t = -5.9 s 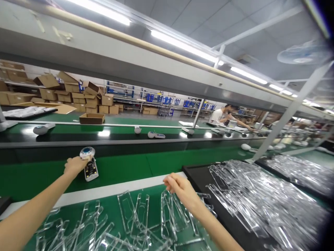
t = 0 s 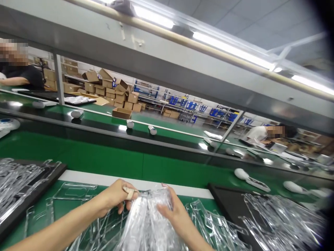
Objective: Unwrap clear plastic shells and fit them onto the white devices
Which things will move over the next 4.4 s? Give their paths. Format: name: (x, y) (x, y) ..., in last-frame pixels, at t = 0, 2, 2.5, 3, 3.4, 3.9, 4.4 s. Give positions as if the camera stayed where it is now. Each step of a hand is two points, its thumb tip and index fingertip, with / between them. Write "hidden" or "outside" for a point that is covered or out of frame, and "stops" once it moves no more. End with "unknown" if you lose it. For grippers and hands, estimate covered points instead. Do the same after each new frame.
clear plastic wrapping bag: (149, 223) (220, 230) (232, 233) (242, 230) (224, 245) (160, 236) (130, 190)
clear plastic wrapping piece: hidden (153, 222) (152, 217) (131, 211) (142, 214) (149, 232) (126, 190)
left hand: (142, 195)/(140, 201) (145, 188)/(147, 191) (140, 188)/(141, 185) (134, 161)/(128, 164) (146, 164)/(141, 166) (170, 170)/(167, 167) (142, 174)/(143, 174)
right hand: (159, 204)/(160, 186) (233, 199)/(225, 203) (242, 195)/(235, 200) (247, 192)/(242, 198) (234, 202)/(232, 211) (166, 178)/(170, 184) (157, 164)/(153, 157)

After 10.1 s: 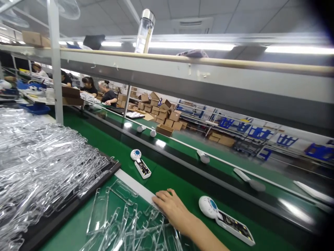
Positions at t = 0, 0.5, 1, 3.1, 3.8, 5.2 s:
white handheld fan: (140, 164) (134, 162) hidden (137, 148) (116, 141) (116, 141)
white handheld fan: (224, 220) (224, 220) (224, 220) (224, 220) (162, 170) (206, 188)
clear plastic shell: hidden hidden (216, 182) (137, 153) (114, 145) (114, 145)
clear plastic shell: hidden hidden hidden (172, 239) outside (192, 197)

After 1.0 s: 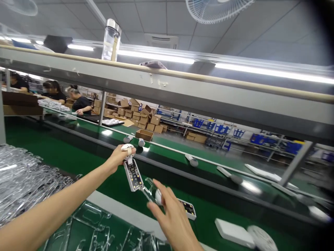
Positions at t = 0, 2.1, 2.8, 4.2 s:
white handheld fan: hidden (109, 159) (73, 157) (73, 157)
white handheld fan: (180, 206) (180, 206) (129, 181) (158, 196)
clear plastic shell: (151, 193) (109, 165) (69, 161) (69, 161)
clear plastic shell: hidden outside outside (161, 203)
right hand: (152, 204)/(153, 183) outside/(158, 250) outside/(169, 243) (166, 210)/(167, 184)

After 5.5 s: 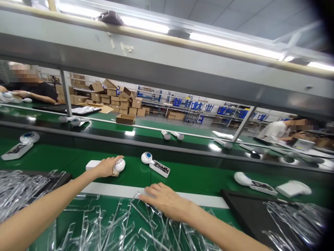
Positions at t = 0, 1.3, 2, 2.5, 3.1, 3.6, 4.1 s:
white handheld fan: (107, 166) (137, 160) (152, 159) (150, 160) (146, 155) (122, 158) (122, 158)
white handheld fan: (254, 184) (254, 184) (254, 184) (254, 184) (254, 184) (254, 184) (216, 175)
clear plastic shell: hidden (169, 183) (158, 173) (164, 173) (151, 163) (124, 163) (124, 163)
clear plastic shell: hidden hidden hidden hidden hidden (154, 250) (215, 210)
left hand: (115, 175)/(122, 157) (131, 137)/(134, 135) (145, 136)/(148, 134) (155, 148)/(155, 149) (148, 147)/(145, 151) (152, 151)/(145, 150) (184, 166)/(180, 168)
right hand: (158, 198)/(141, 196) (173, 174)/(165, 172) (152, 174)/(159, 153) (172, 161)/(164, 157) (166, 165)/(165, 173) outside/(155, 247) (207, 214)/(191, 199)

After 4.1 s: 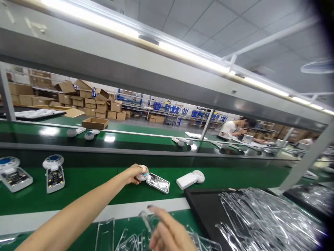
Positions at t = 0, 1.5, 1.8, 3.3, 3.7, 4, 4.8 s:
white handheld fan: (153, 180) (98, 202) (106, 209) (70, 167) stops
white handheld fan: (190, 179) (190, 179) (190, 179) (135, 172) (137, 176) (131, 183) (128, 174)
clear plastic shell: (150, 222) (136, 188) (138, 185) (70, 173) stops
clear plastic shell: hidden hidden hidden hidden (148, 189) (140, 193) (128, 194)
left hand: (149, 170)/(146, 172) (142, 179)/(135, 166) (145, 184)/(141, 172) (152, 163)/(146, 154) (134, 143)/(138, 142) (128, 145)/(131, 144) (125, 152)/(130, 145)
right hand: (157, 222)/(146, 208) (157, 160)/(143, 174) (159, 159)/(146, 175) unknown

